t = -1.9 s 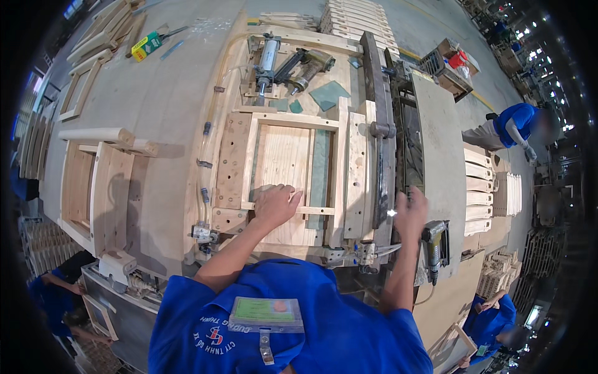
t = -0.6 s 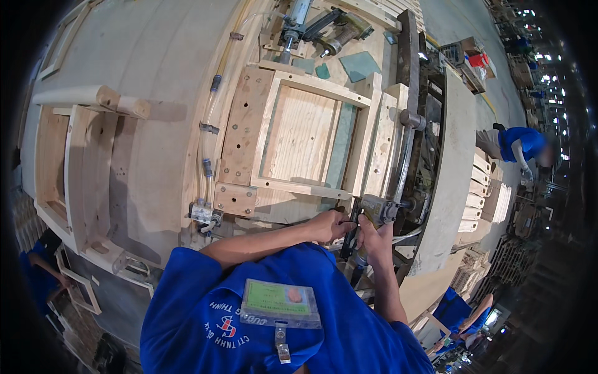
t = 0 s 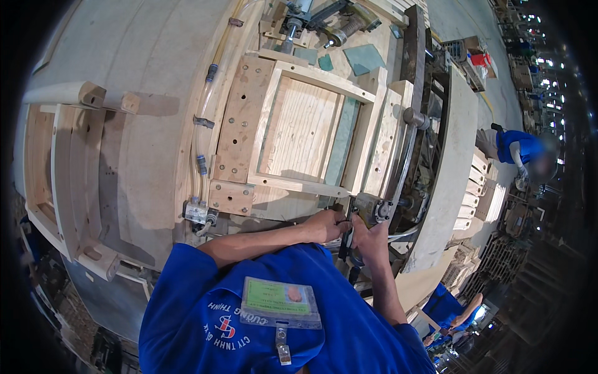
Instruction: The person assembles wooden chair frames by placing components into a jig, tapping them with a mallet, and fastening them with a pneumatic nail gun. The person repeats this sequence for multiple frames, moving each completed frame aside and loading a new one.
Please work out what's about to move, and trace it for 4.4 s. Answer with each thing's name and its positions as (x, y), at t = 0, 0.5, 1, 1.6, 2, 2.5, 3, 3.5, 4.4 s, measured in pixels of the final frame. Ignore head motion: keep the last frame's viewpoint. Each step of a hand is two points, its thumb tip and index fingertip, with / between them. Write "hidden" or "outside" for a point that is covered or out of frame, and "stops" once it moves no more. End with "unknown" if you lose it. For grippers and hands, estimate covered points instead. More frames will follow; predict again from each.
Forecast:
pneumatic nail gun: (366, 219) (390, 163) (396, 116) (395, 113) (348, 85) (310, 63) (320, 95) (287, 167) (403, 215)
left hand: (350, 225)/(346, 225) (370, 180)/(362, 178) (374, 134)/(368, 132) (376, 135)/(370, 134) (353, 106)/(347, 108) (326, 81)/(322, 89) (328, 115)/(330, 120) (305, 181)/(314, 182) (219, 208)/(224, 194)
right hand: (354, 219)/(353, 214) (381, 160)/(382, 159) (383, 109)/(387, 111) (382, 109)/(383, 116) (341, 95)/(345, 86) (305, 75)/(307, 65) (310, 113)/(311, 90) (279, 189)/(270, 161) (396, 218)/(396, 213)

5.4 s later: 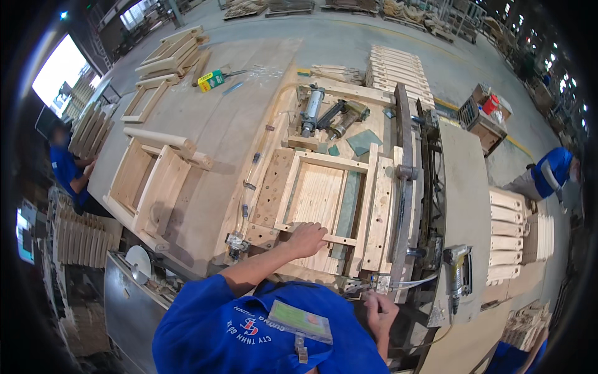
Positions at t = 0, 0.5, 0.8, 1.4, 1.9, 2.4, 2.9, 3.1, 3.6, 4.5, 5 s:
wooden chair frame: (326, 199) (327, 198) (338, 195) (278, 202) (183, 173) (120, 185) (129, 179) stops
left hand: (325, 244)/(324, 233) (326, 243)/(322, 232) (345, 228)/(340, 209) (227, 218)/(187, 182) (151, 192)/(127, 164) (109, 213)/(112, 211) (114, 199)/(124, 206) (106, 202)/(103, 214) (241, 156)/(247, 148) (388, 275)/(395, 268) (412, 356)/(439, 324)
right hand: (367, 297)/(370, 290) (382, 282)/(384, 275) (419, 254)/(428, 241) (363, 178)/(353, 141) (236, 141)/(194, 111) (357, 157)/(354, 136) (377, 182)/(377, 163) (358, 208)/(357, 191) (357, 297)/(368, 284) outside outside

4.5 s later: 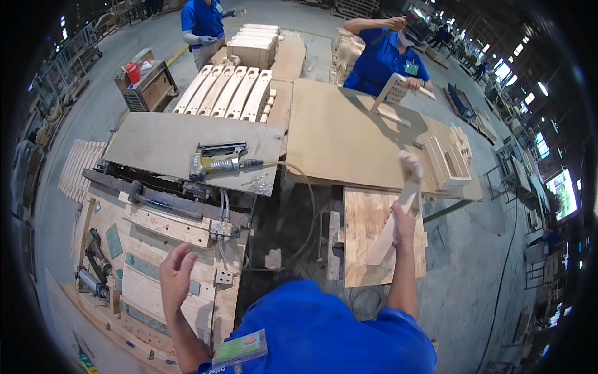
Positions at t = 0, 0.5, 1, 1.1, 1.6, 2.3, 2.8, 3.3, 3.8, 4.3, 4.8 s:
metal mallet: (161, 203) (161, 203) (161, 203) (161, 203) (161, 203) (161, 203) (161, 203) (161, 203) (161, 203) (144, 220) (52, 264)
wooden chair frame: (398, 213) (183, 291) (110, 325) (115, 323) (137, 299) (137, 301) (133, 307) (140, 303) (145, 298) (145, 300) (146, 303)
left hand: (193, 257)/(190, 246) (234, 261)/(191, 236) (112, 313)/(112, 312) (116, 318)/(109, 325) (184, 301)/(174, 301) (187, 308)/(181, 309) (175, 343)/(172, 344) (167, 298)/(169, 300) (169, 292)/(174, 295) stops
right hand: (395, 205)/(393, 205) (307, 183)/(291, 140) (154, 229)/(150, 211) (144, 240)/(141, 225) (154, 257)/(155, 245) (174, 279)/(162, 266) (193, 303)/(177, 297) (215, 231)/(207, 214) (180, 222)/(171, 204) (153, 225)/(156, 225) (70, 285)/(77, 281)

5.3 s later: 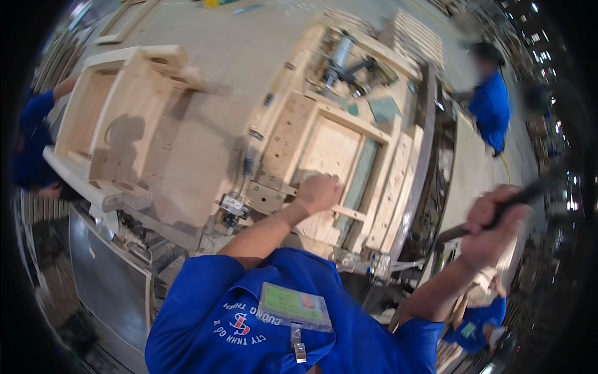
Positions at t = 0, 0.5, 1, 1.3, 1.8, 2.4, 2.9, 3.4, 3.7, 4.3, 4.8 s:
pneumatic nail gun: (445, 264) (445, 264) (445, 264) (445, 264) (445, 264) (448, 260) (401, 255) (378, 245) (378, 244) (409, 166) (407, 156)
metal mallet: (528, 192) (404, 228) (398, 164) (434, 162) (414, 185) stops
left hand: (344, 187)/(335, 186) (343, 187)/(334, 187) (346, 191)/(336, 190) (344, 196)/(334, 194) (358, 213)/(344, 211) (358, 211)/(348, 208) (372, 262)/(364, 261) (365, 254)/(354, 255) (363, 255)/(350, 256) (393, 183)/(381, 191) (391, 172)/(381, 179)
right hand: (524, 213)/(499, 198) (392, 258)/(378, 266) (403, 169)/(395, 180) (421, 172)/(415, 181) (407, 211)/(416, 205) (435, 263)/(452, 253) (395, 249)/(394, 249) (370, 239)/(369, 244) (368, 239)/(369, 243) (403, 163)/(404, 167) (397, 151)/(400, 155)

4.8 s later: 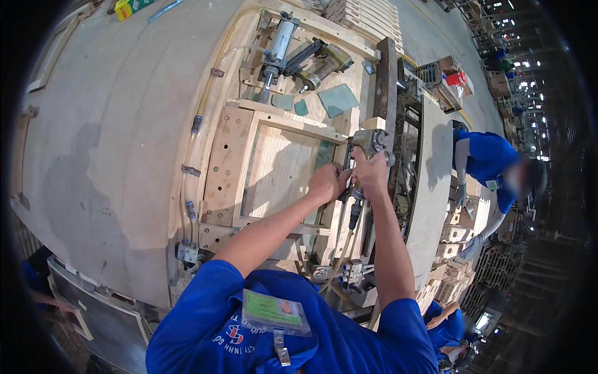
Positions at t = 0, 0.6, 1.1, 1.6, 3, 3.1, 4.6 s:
pneumatic nail gun: (366, 155) (320, 131) (287, 110) (298, 129) (273, 200) (275, 200) (414, 257)
left hand: (350, 169)/(339, 177) (319, 149)/(315, 155) (297, 124)/(296, 126) (303, 150)/(307, 155) (286, 220)/(294, 223) (286, 222)/(294, 225) (286, 228)/(286, 211)
right hand: (354, 148)/(358, 150) (309, 141)/(319, 130) (277, 125)/(281, 109) (283, 153)/(289, 133) (264, 227)/(259, 206) (265, 229)/(261, 207) (346, 290)/(347, 281)

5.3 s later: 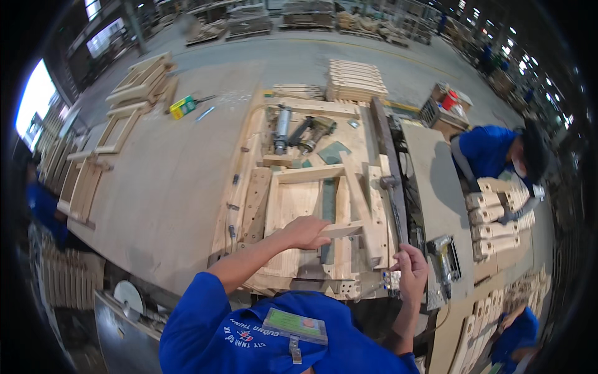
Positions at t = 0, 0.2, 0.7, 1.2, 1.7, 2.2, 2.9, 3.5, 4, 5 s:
wooden chair frame: (320, 208) (310, 201) (241, 216) (168, 205) (139, 219) (136, 206) (143, 210) stops
wooden chair frame: (487, 357) (487, 357) (487, 357) (487, 357) (487, 357) (487, 357) (487, 357) outside outside (364, 224)
left hand: (327, 243)/(324, 230) (324, 224)/(318, 209) (213, 229)/(207, 218) (220, 245)/(211, 238) (177, 223)/(175, 219) (175, 210)/(172, 212) (170, 216)/(158, 212) (308, 211)/(302, 192) (351, 229)/(351, 222) (348, 279)/(356, 265)
right hand: (402, 254)/(400, 246) (399, 235)/(405, 222) (314, 173)/(307, 150) (206, 173)/(212, 163) (248, 178)/(252, 170) (336, 223)/(340, 213) (311, 282)/(316, 273) outside outside (428, 182)/(447, 163)

